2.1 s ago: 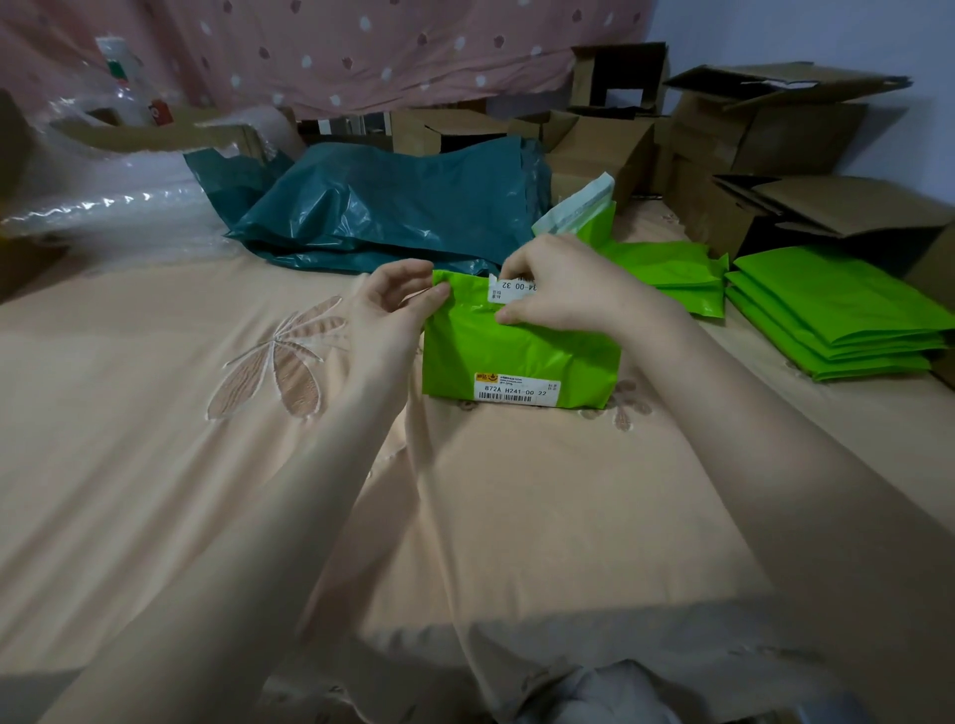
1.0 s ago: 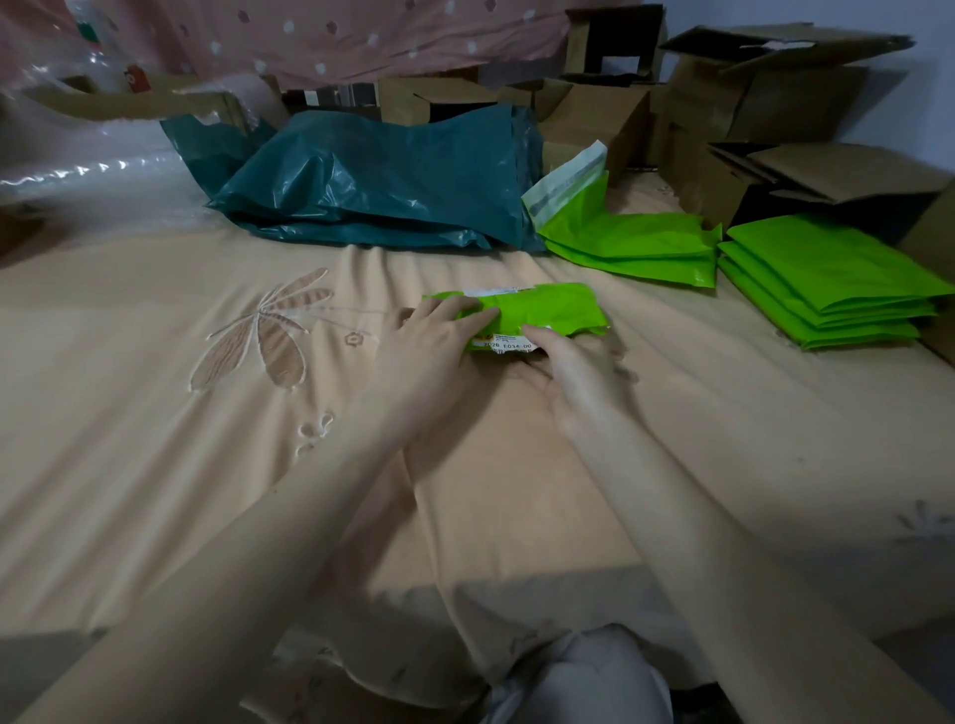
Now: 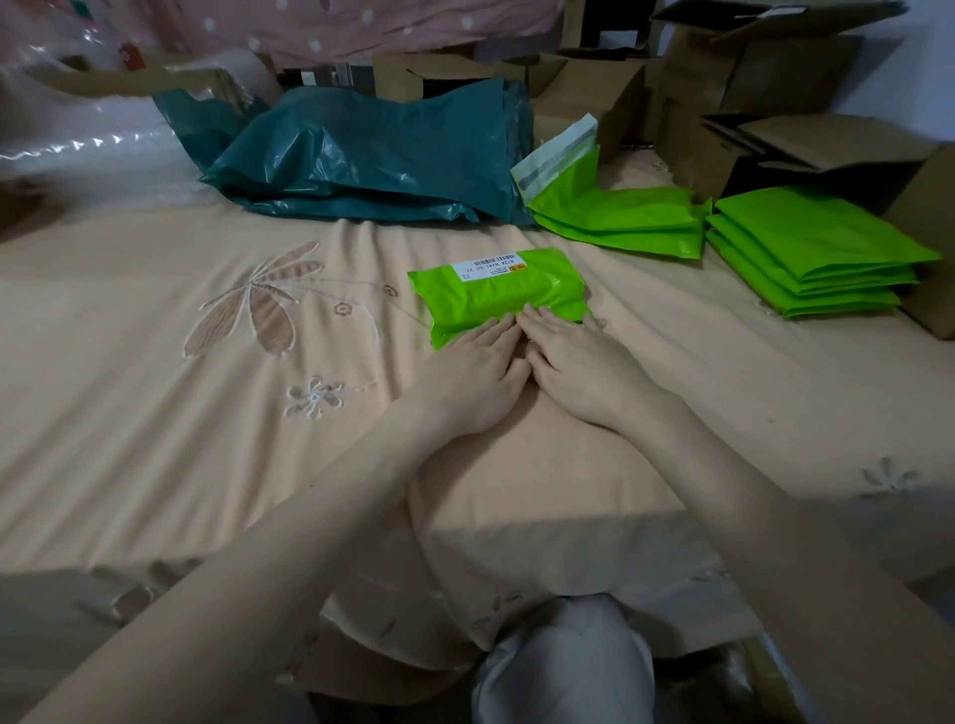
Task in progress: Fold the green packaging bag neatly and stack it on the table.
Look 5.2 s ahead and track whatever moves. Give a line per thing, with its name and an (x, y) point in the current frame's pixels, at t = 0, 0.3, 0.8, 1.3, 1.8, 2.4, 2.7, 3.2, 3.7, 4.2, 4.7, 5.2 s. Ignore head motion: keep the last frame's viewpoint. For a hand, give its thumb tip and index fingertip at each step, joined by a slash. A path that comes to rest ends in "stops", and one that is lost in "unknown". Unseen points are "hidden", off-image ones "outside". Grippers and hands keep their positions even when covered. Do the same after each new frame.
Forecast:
green mailer bag with white labels: (498, 296) (496, 293) (493, 298) (497, 289) (502, 296) (504, 292) (501, 291) (510, 277) (541, 257) (643, 224) (756, 267) (804, 246)
left hand: (518, 354)/(520, 311) (535, 340)/(538, 287) (564, 344)/(564, 297) (527, 350)/(522, 291) (462, 369)/(463, 321) (471, 341)/(474, 325) (477, 344)/(468, 341) (479, 296)/(468, 310) (539, 235)/(467, 140) (643, 215)/(604, 209) (742, 229)/(746, 244) (799, 194)/(799, 218)
right hand: (528, 346)/(515, 306) (556, 330)/(548, 285) (568, 336)/(564, 297) (537, 333)/(535, 278) (463, 366)/(460, 321) (518, 347)/(488, 302) (525, 340)/(512, 317) (526, 320)/(512, 292) (574, 228)/(596, 238) (713, 190)/(717, 199) (828, 209)/(882, 181) (897, 229)/(878, 200)

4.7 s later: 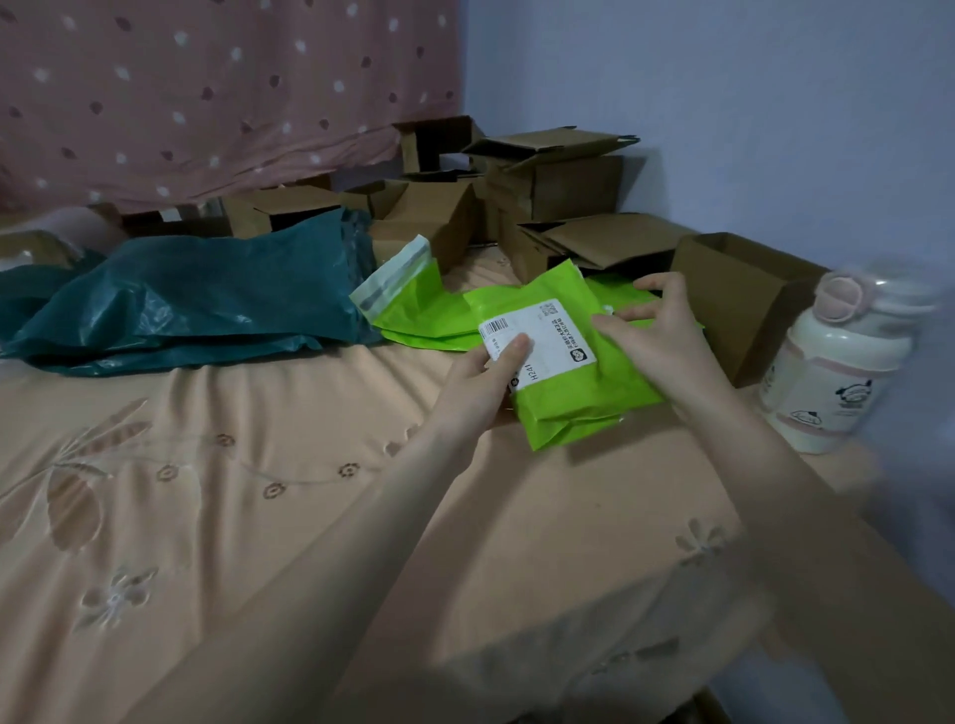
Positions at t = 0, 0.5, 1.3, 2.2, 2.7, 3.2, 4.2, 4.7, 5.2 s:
green mailer bag with white labels: (570, 355) (613, 323) (608, 309) (628, 307) stops
plain green mailer bag: (428, 311) (428, 311) (428, 311) (428, 311) (428, 311) (447, 307) (406, 249) (372, 300) (402, 255)
green mailer bag with white flap: (433, 342) (433, 342) (433, 342) (433, 342) (433, 342) (433, 342) (352, 327) (343, 368) (311, 377)
left hand: (527, 340)/(540, 347) (581, 294)/(591, 310) (605, 301)/(568, 282) (437, 297)/(428, 266) (380, 328)/(373, 297) (387, 337)/(392, 321) (339, 317)/(296, 288) (342, 298)/(349, 298) (269, 307)/(252, 290)
right hand: (591, 312)/(628, 283) (660, 312)/(638, 292) (621, 296)/(631, 292) (487, 289)/(490, 260) (424, 325)/(427, 293) (434, 336)/(432, 320) (453, 254)/(458, 261) (373, 300)/(385, 271) (428, 253)/(441, 249)

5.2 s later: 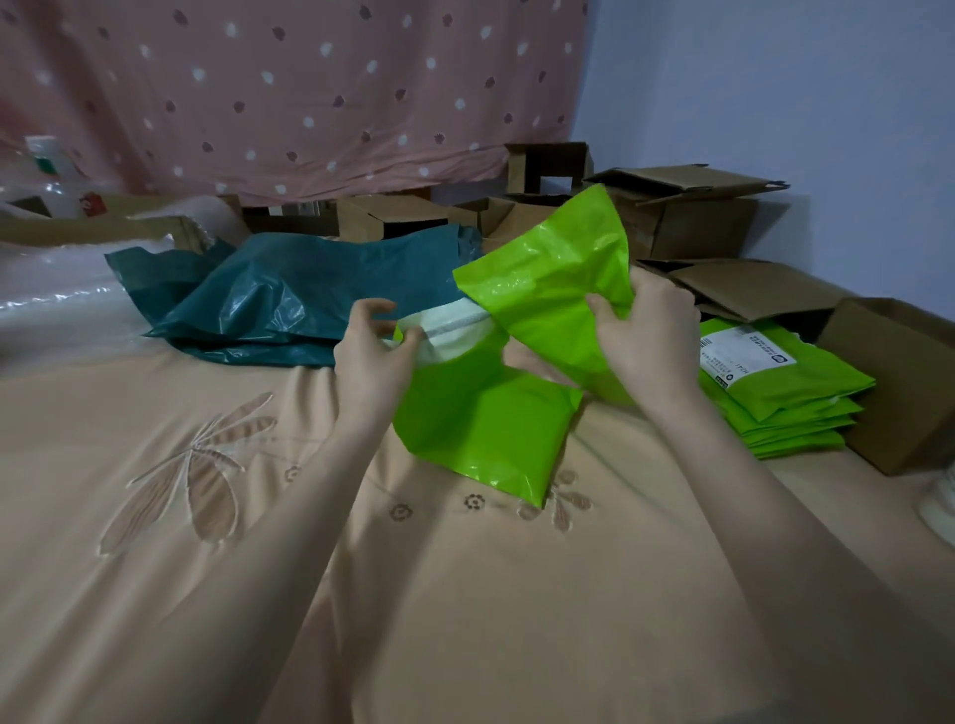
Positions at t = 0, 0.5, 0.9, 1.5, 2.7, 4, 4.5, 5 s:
plain green mailer bag: (560, 288) (580, 278) (542, 259) (461, 350) (475, 498) (470, 425) (458, 418) (462, 422)
green mailer bag with white flap: (480, 411) (462, 421) (498, 509) stops
left hand: (414, 324)/(398, 304) (398, 330)/(391, 304) (456, 324)/(419, 276) (400, 374)/(396, 360) (410, 462)/(368, 509) (397, 377)/(416, 388) (384, 370)/(403, 379) (386, 378)/(397, 371)
right hand: (591, 290)/(601, 287) (606, 268)/(604, 264) (589, 249)/(573, 235) (523, 360)/(517, 354) (548, 460)/(580, 516) (538, 394)/(539, 428) (532, 382)/(543, 423) (537, 381)/(537, 392)

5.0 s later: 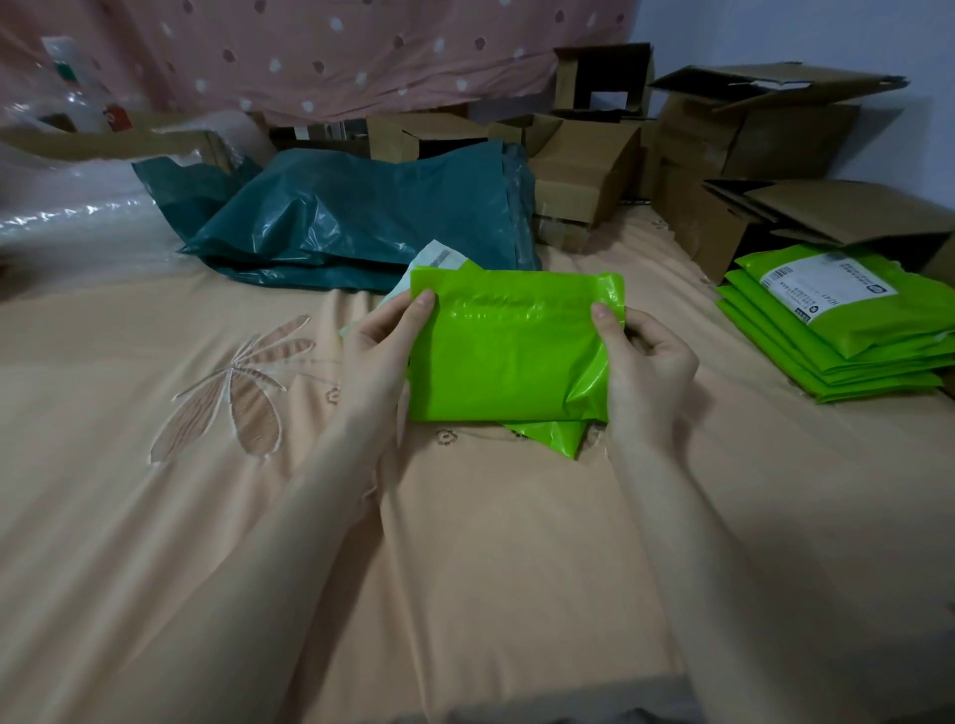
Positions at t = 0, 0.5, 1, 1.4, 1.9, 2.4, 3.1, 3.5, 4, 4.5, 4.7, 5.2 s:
plain green mailer bag: (512, 346) (510, 356) (472, 406) (445, 469) (439, 474) (446, 472) (443, 469) (428, 476) (466, 473) (474, 469) (494, 466) (523, 475)
left hand: (431, 295)/(443, 287) (433, 302)/(428, 274) (384, 341)/(358, 295) (350, 410)/(340, 366) (420, 481)/(432, 400) (431, 469)/(427, 410) (514, 479)/(510, 427) (410, 436)/(404, 380) (379, 491)/(386, 441) (387, 464)/(357, 410) (407, 456)/(384, 400) (463, 447)/(432, 377)
right hand: (597, 304)/(597, 315) (592, 318)/(628, 315) (554, 366)/(579, 335) (532, 417)/(532, 384) (430, 493)/(430, 413) (437, 473)/(443, 399) (508, 474)/(502, 420) (426, 458)/(413, 389) (378, 503)/(377, 421) (392, 478)/(394, 401) (419, 480)/(436, 398) (511, 451)/(539, 369)

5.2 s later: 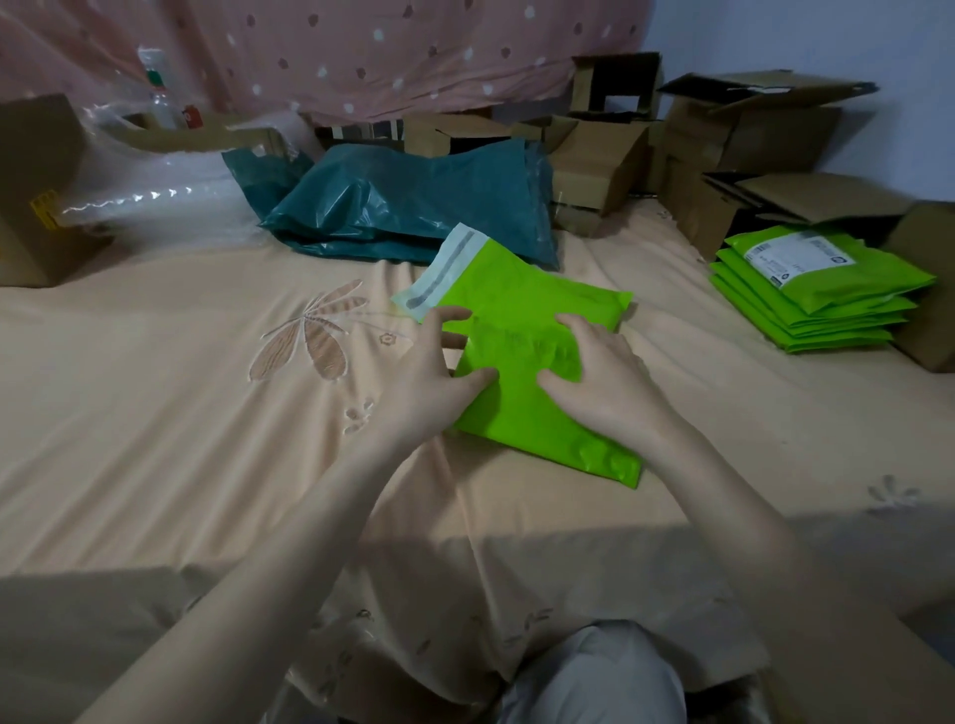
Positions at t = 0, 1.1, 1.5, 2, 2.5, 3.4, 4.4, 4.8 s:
plain green mailer bag: (540, 399) (700, 317) (695, 300) (681, 304) (699, 311) stops
green mailer bag with white flap: (519, 296) (519, 296) (519, 296) (519, 296) (513, 301) (541, 312) (511, 290) (523, 299)
left hand: (496, 365)/(472, 313) (692, 325)/(683, 276) (696, 323)/(682, 292) (673, 304)/(671, 263) (471, 302)/(461, 262) (443, 291)/(437, 281) (438, 295)/(444, 291) (471, 279)/(453, 330)
right hand: (533, 370)/(555, 312) (741, 319)/(748, 295) (707, 330)/(714, 302) (694, 307)/(707, 274) (559, 315)/(562, 285) (460, 341)/(483, 292) (534, 314)/(537, 323) (578, 287)/(575, 334)

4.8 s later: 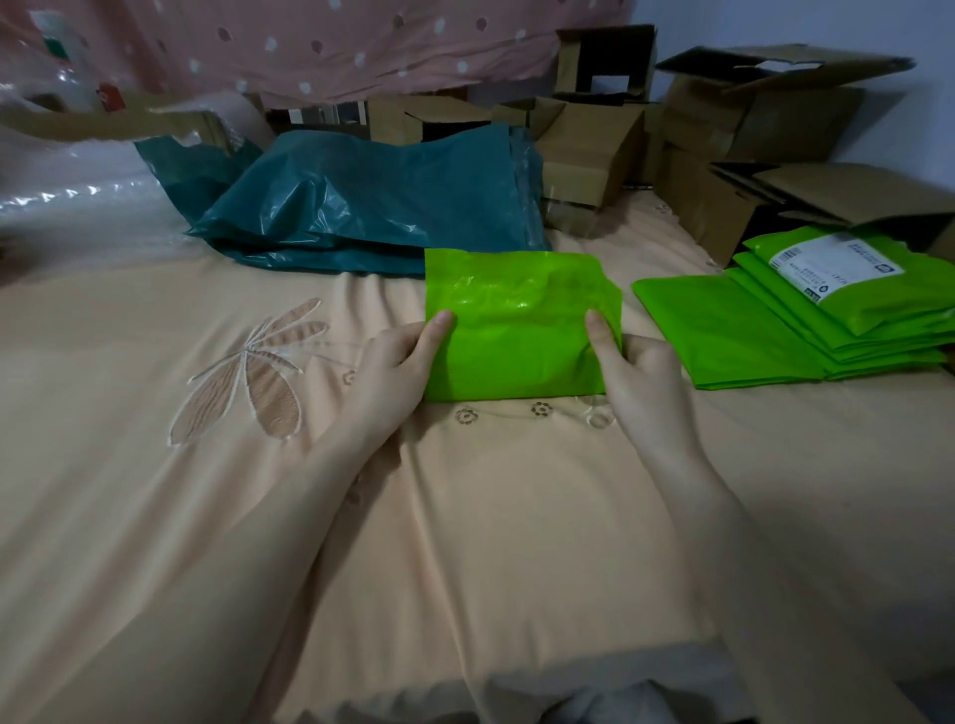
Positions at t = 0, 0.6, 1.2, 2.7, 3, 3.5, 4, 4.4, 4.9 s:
green mailer bag with white flap: (519, 328) (512, 363) (509, 349) (509, 382) (515, 383) (509, 385) (507, 384) (516, 386) (496, 379)
left hand: (454, 307)/(433, 365) (435, 335)/(421, 349) (443, 333)/(447, 303) (419, 325)/(404, 306) (493, 346)/(488, 311) (513, 380)/(514, 336) (514, 383)/(513, 338) (509, 367)/(503, 317) (569, 393)/(564, 345)
right hand: (588, 312)/(584, 370) (579, 334)/(610, 385) (575, 340)/(574, 327) (618, 321)/(604, 327) (553, 359)/(542, 317) (519, 381)/(518, 337) (518, 385)/(517, 339) (541, 371)/(554, 317) (568, 390)/(562, 347)

